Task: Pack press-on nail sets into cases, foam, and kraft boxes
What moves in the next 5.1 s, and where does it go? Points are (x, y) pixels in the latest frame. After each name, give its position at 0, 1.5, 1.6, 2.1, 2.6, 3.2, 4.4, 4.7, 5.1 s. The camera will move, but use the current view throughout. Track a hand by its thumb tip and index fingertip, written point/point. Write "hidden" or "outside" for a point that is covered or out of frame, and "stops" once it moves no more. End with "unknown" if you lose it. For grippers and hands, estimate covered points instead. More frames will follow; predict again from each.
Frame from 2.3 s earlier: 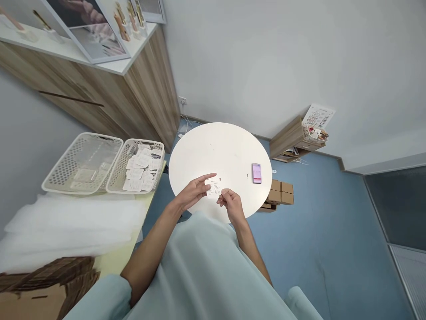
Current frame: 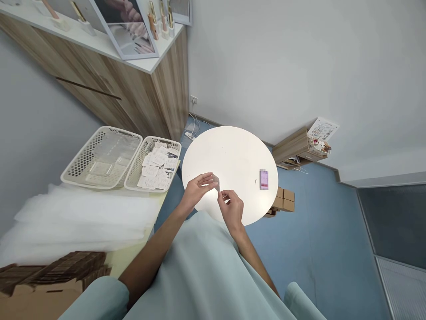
press-on nail set card: (217, 185) (216, 193) (215, 194) (199, 192) stops
clear plastic hinged case: hidden hidden hidden hidden hidden hidden (184, 181) (219, 191) (247, 201)
left hand: (218, 182)/(214, 174) (216, 192)/(212, 184) (213, 191)/(210, 184) (185, 191)/(184, 186) (140, 186)/(140, 182) (114, 160)/(100, 151) (191, 192)/(170, 166) (223, 206)/(214, 181) (252, 208)/(239, 179)
right hand: (220, 192)/(219, 197) (216, 201)/(217, 183) (213, 202)/(214, 183) (194, 197)/(192, 177) (190, 195)/(191, 173) (175, 193)/(177, 171) (184, 191)/(195, 172) (219, 201)/(224, 183) (250, 215)/(249, 195)

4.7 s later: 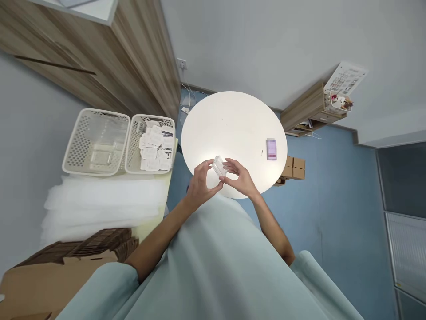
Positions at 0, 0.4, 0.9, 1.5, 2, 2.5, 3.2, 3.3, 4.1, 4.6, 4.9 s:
press-on nail set card: (203, 171) (203, 171) (203, 171) (203, 171) (203, 171) (203, 171) (203, 171) (203, 171) (202, 172) (227, 171) (232, 180)
clear plastic hinged case: (219, 167) (251, 175) (250, 180) (235, 185) (222, 188) (213, 190) (201, 182) (195, 182) (174, 192) (213, 174) (230, 175)
left hand: (225, 182)/(211, 156) (256, 182)/(240, 152) (257, 193)/(247, 169) (239, 200)/(234, 174) (224, 204)/(221, 177) (211, 194)/(212, 177) (197, 192)/(193, 169) (192, 191)/(187, 169) (170, 200)/(167, 186) (212, 184)/(209, 168) (228, 182)/(223, 166)
right hand: (220, 178)/(224, 158) (255, 189)/(253, 168) (254, 195)/(251, 173) (235, 200)/(232, 179) (222, 203)/(221, 182) (217, 203)/(217, 180) (207, 163)/(208, 163) (209, 156)/(206, 157) (208, 173)/(207, 169) (233, 172)/(236, 169) (237, 180)/(237, 177)

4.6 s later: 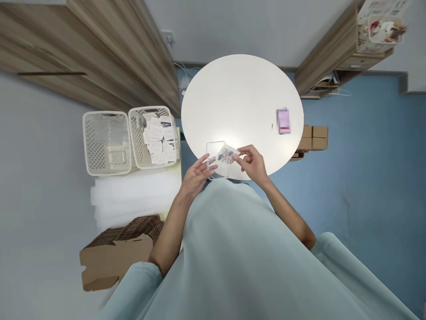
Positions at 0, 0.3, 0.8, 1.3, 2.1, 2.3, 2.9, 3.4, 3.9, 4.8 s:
press-on nail set card: (228, 155) (236, 164) (238, 169) (233, 172) (229, 167) (228, 167) (227, 163) (211, 161) (213, 160) (198, 168)
clear plastic hinged case: (215, 160) (237, 159) (240, 162) (234, 164) (229, 167) (228, 168) (227, 163) (210, 159) (213, 160) (198, 168)
left hand: (214, 171)/(210, 153) (231, 167)/(226, 150) (233, 170)/(228, 152) (228, 172)/(224, 155) (213, 157)/(219, 151) (219, 163)/(219, 150) (219, 170)/(212, 154) (209, 164)/(205, 157) (212, 165)/(211, 162) (149, 189)/(136, 188)
right hand: (234, 156)/(239, 152) (241, 164)/(241, 160) (241, 164)/(241, 162) (238, 141)/(239, 148) (238, 174)/(238, 171) (235, 180)/(240, 171) (231, 174)/(232, 172) (216, 166)/(221, 166) (218, 165)/(221, 166) (173, 188)/(175, 187)

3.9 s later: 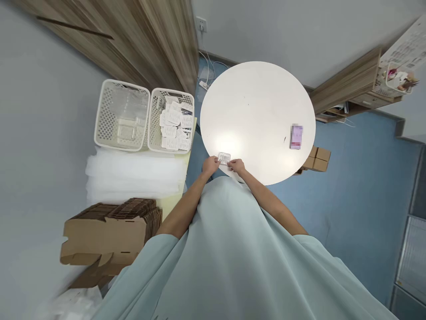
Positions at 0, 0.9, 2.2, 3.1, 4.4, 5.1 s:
press-on nail set card: (224, 158) (211, 163) hidden hidden (247, 164) hidden
clear plastic hinged case: (224, 158) (211, 163) hidden hidden (246, 163) (240, 163)
white foam sheet: hidden hidden (164, 147) (256, 152) (254, 156) (249, 152)
left hand: (220, 162)/(219, 159) (152, 172)/(140, 168) (171, 163)/(141, 151) (238, 154)/(238, 150) (244, 168)/(250, 157) (241, 160)/(241, 154)
right hand: (227, 164)/(229, 166) (181, 177)/(182, 176) (181, 150)/(188, 155) (270, 155)/(268, 159) (266, 171)/(264, 172) (247, 167)/(246, 168)

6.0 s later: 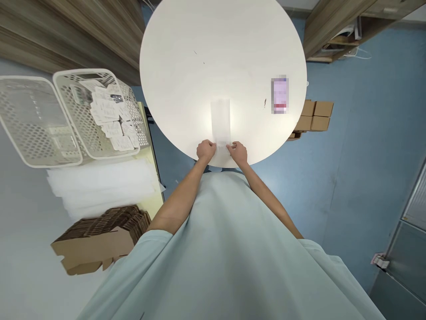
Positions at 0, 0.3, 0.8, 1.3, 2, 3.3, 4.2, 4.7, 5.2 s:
white foam sheet: (222, 132) (221, 132) (222, 132) (221, 136) (221, 133) (218, 138) (213, 132) (188, 141) (177, 144)
left hand: (215, 144)/(213, 146) (214, 143)/(213, 137) (218, 156)/(224, 142) (216, 158)/(223, 146) (214, 137)/(211, 134) (219, 155)/(216, 141) (212, 138)/(204, 139) (186, 145)/(185, 148) (173, 150)/(169, 149)
right hand: (227, 145)/(230, 144) (225, 145)/(227, 146) (224, 145)/(226, 149) (231, 153)/(224, 144) (227, 139)/(227, 143) (224, 154)/(221, 144) (225, 135)/(225, 131) (198, 145)/(199, 142) unknown

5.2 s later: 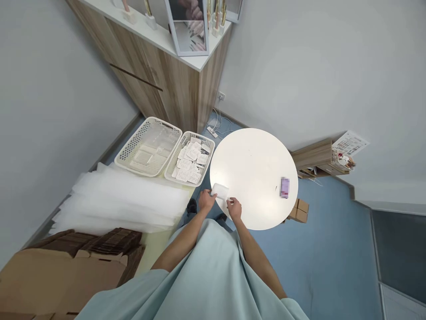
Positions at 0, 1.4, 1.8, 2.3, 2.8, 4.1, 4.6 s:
flat kraft box blank: (60, 283) (61, 298) (54, 299) (49, 310) outside (262, 203) (257, 202)
left hand: (215, 194)/(210, 192) (118, 291)/(109, 288) (97, 301)/(108, 292) (95, 313)/(107, 299) outside (251, 218)/(256, 218) (242, 215)/(247, 209)

